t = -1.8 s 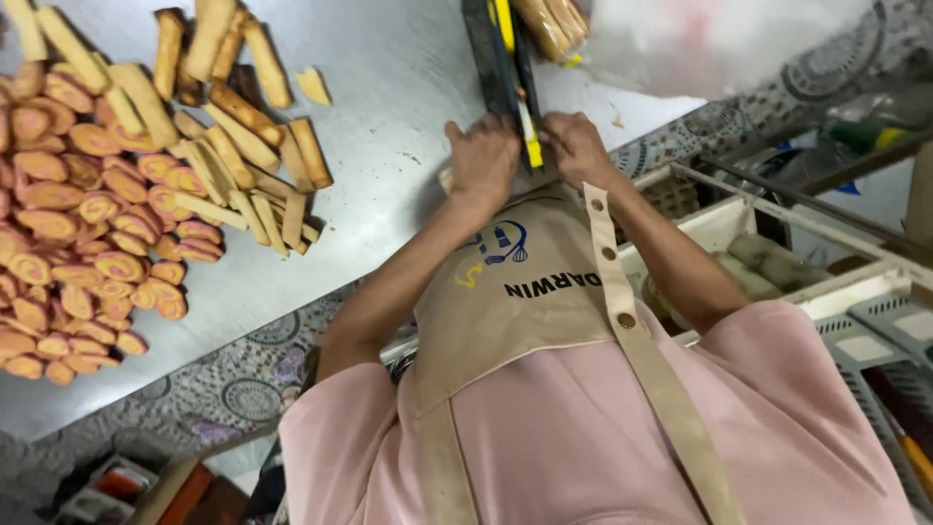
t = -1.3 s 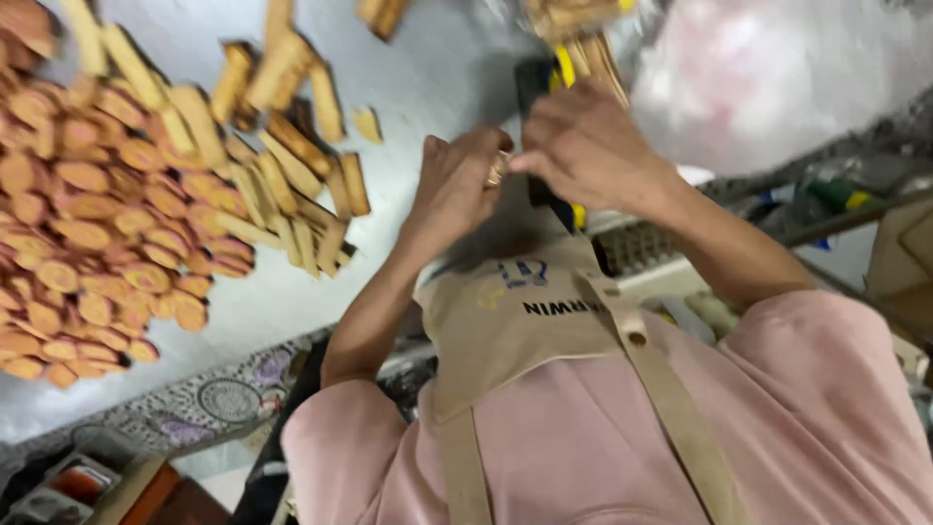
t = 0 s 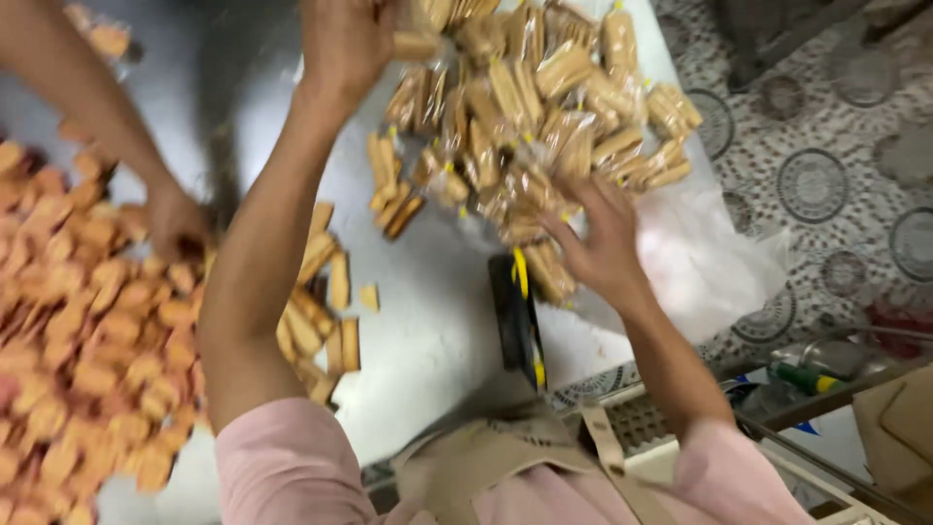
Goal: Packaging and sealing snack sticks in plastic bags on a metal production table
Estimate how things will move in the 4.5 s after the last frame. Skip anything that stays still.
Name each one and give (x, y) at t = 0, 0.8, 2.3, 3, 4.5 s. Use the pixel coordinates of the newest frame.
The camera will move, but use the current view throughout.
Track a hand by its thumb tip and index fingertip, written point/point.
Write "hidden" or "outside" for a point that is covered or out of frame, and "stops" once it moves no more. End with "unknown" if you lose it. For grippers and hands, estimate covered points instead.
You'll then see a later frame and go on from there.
clear bag of snack sticks: (542, 197) (540, 237) stops
clear bag of snack sticks: hidden (357, 519) outside (427, 467) (395, 429)
right hand: (540, 219)/(557, 182) (323, 486)/(306, 504) outside (408, 443)/(416, 442) (441, 424)/(449, 414)

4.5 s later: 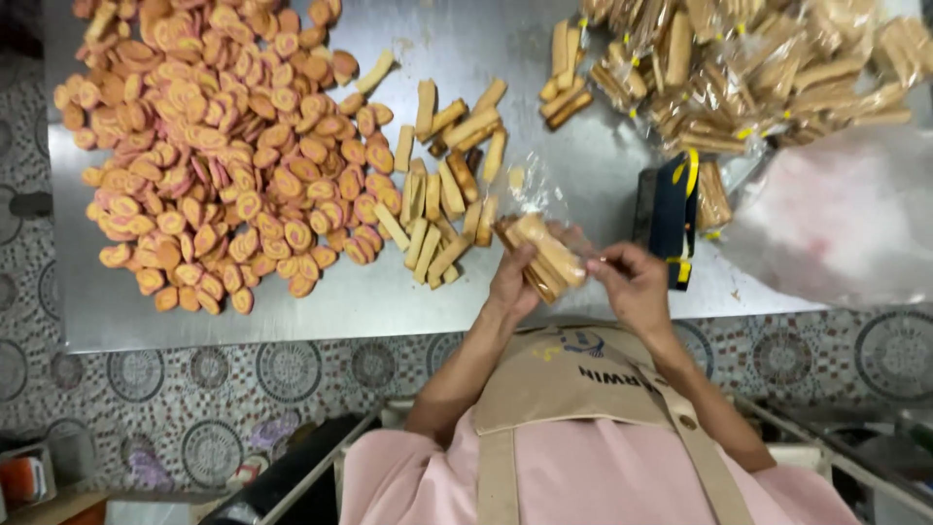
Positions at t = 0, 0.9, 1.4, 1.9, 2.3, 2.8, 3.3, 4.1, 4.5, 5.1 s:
clear bag of snack sticks: (541, 254) (455, 315) (526, 320) (553, 291) (593, 322) (565, 318) (559, 267) (620, 312) (575, 299) (563, 315)
left hand: (538, 240)/(547, 215) (459, 307)/(448, 282) (548, 308)/(556, 296) (565, 269)/(560, 272) (583, 282)/(583, 270) (566, 299)/(572, 288) (591, 263)/(574, 230) (615, 284)/(615, 267) (591, 275)/(600, 266) (592, 280)/(598, 261)
right hand: (583, 264)/(592, 258) (509, 288)/(515, 264) (500, 317)/(515, 292) (674, 262)/(643, 183) (569, 328)/(557, 290) (520, 305)/(537, 295) (534, 234)/(535, 240) (554, 265)/(567, 259) (573, 258)/(563, 229) (601, 269)/(550, 269)

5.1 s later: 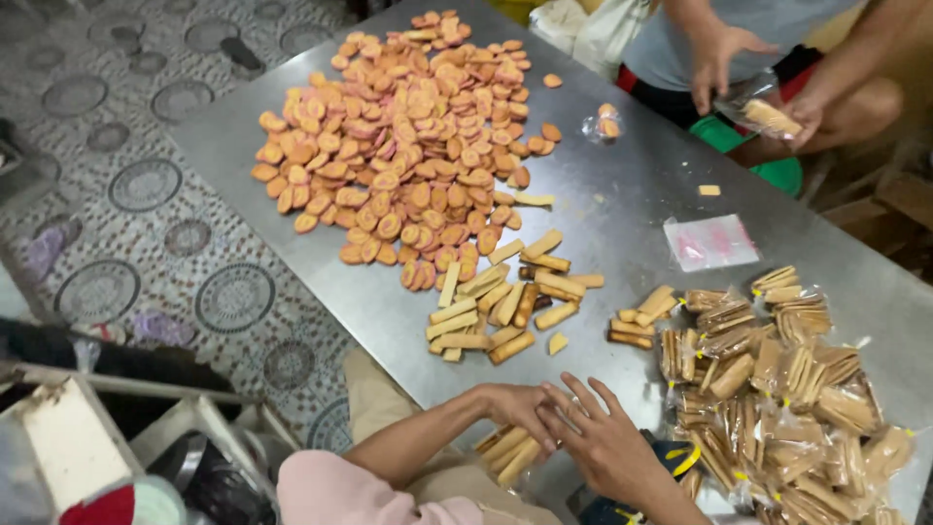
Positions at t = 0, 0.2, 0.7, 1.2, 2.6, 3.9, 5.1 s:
clear bag of snack sticks: (509, 452) (504, 457) (497, 479) (500, 479) (480, 475) (561, 465) (575, 395)
left hand: (553, 448)/(568, 440) (540, 453)/(547, 456) (544, 482)/(541, 484) (535, 522)/(553, 508) (493, 495)/(519, 464) outside/(618, 510) (603, 447)/(619, 429)
right hand: (566, 446)/(536, 407) (562, 465)/(531, 415) (560, 459)/(556, 449) (555, 498)/outside (521, 465)/(528, 486) outside (615, 438)/(631, 460)

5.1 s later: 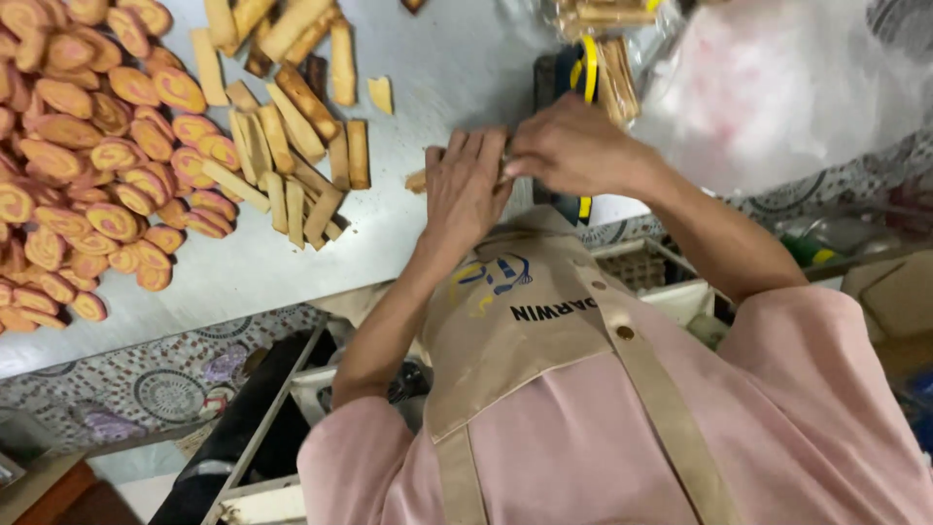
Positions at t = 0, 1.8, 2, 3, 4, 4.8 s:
clear bag of snack sticks: hidden hidden outside (449, 264) (439, 245) (423, 243)
left hand: (509, 179)/(505, 152) (300, 266)/(301, 262) (253, 180)/(244, 169) (475, 274)/(428, 215) (456, 232)/(443, 203) (423, 252)/(398, 211)

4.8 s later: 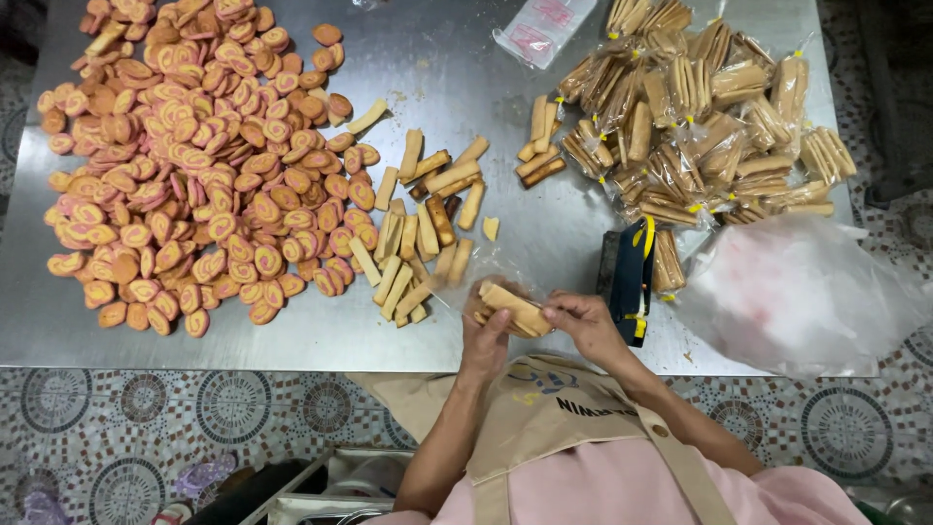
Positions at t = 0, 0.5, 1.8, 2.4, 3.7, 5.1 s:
clear bag of snack sticks: (512, 306) (515, 305) (511, 311) (521, 330) (512, 326) (527, 344)
left hand: (513, 309)/(499, 280) (529, 311)/(499, 274) (518, 304)/(500, 274) (543, 340)/(537, 307) (532, 319)/(518, 286) (540, 331)/(539, 329)
right hand: (543, 312)/(540, 322) (541, 306)/(547, 308) (528, 312)/(532, 306) (519, 303)/(531, 302) (530, 321)/(540, 320) (526, 319)/(544, 317)

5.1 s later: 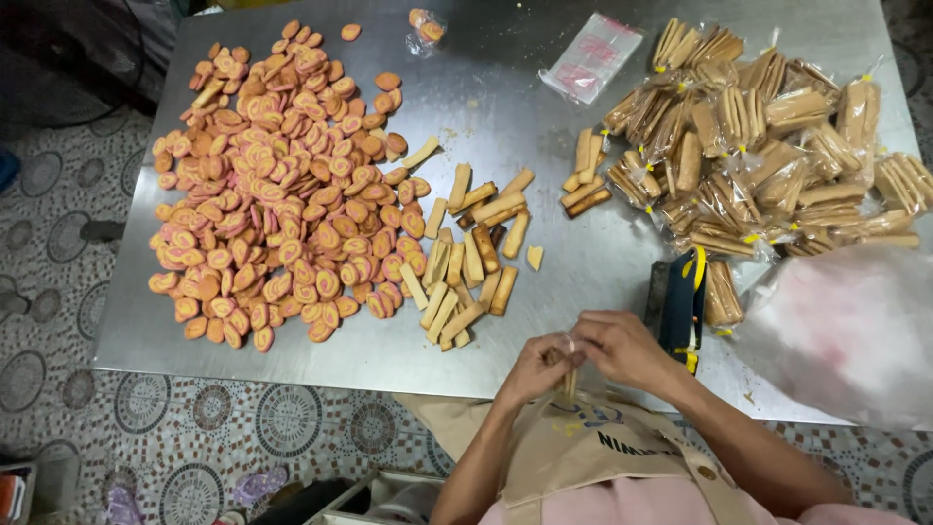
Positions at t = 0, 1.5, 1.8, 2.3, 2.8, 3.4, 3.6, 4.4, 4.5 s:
clear bag of snack sticks: (567, 370) (550, 381) (549, 402) (539, 409) (557, 368) (537, 379) (532, 385) (558, 374) (588, 363)
left hand: (582, 358)/(581, 356) (577, 363)/(574, 365) (569, 399)/(595, 378) (555, 395)/(587, 385) (591, 353)/(588, 335) (551, 353)/(575, 362) (545, 367)/(570, 373) (596, 388)/(597, 363) (601, 375)/(601, 342)
right hand: (567, 345)/(585, 344) (584, 335)/(576, 321) (568, 384)/(577, 363) (574, 365)/(575, 360) (598, 334)/(592, 329) (584, 352)/(549, 330) (576, 367)/(540, 341) (595, 367)/(609, 377) (598, 349)/(611, 367)

